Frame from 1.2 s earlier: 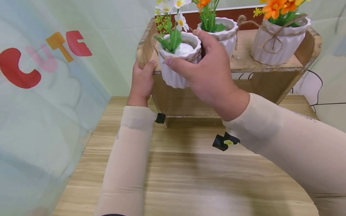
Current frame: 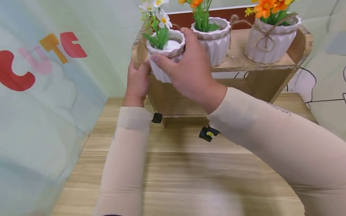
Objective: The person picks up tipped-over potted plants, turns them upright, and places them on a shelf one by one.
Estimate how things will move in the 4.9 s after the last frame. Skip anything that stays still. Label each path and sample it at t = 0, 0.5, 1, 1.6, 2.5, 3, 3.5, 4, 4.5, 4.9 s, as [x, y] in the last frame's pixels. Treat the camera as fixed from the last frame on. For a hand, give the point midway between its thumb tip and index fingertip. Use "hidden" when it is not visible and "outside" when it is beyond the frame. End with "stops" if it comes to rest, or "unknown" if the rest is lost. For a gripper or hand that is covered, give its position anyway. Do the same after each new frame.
white ribbed pot with white daisies: [167, 55] [164, 53] [163, 51] [163, 50] [163, 47] stops
right hand: [157, 44] [155, 43] [155, 41] [156, 38] [158, 35] [157, 33] [160, 32] [162, 31] [163, 34] [164, 38]

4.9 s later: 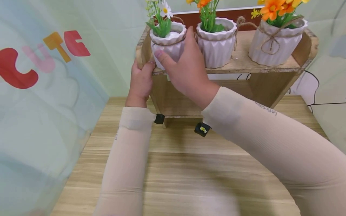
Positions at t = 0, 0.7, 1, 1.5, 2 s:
right hand: [169, 38] [166, 54] [178, 64] [194, 80] [210, 90]

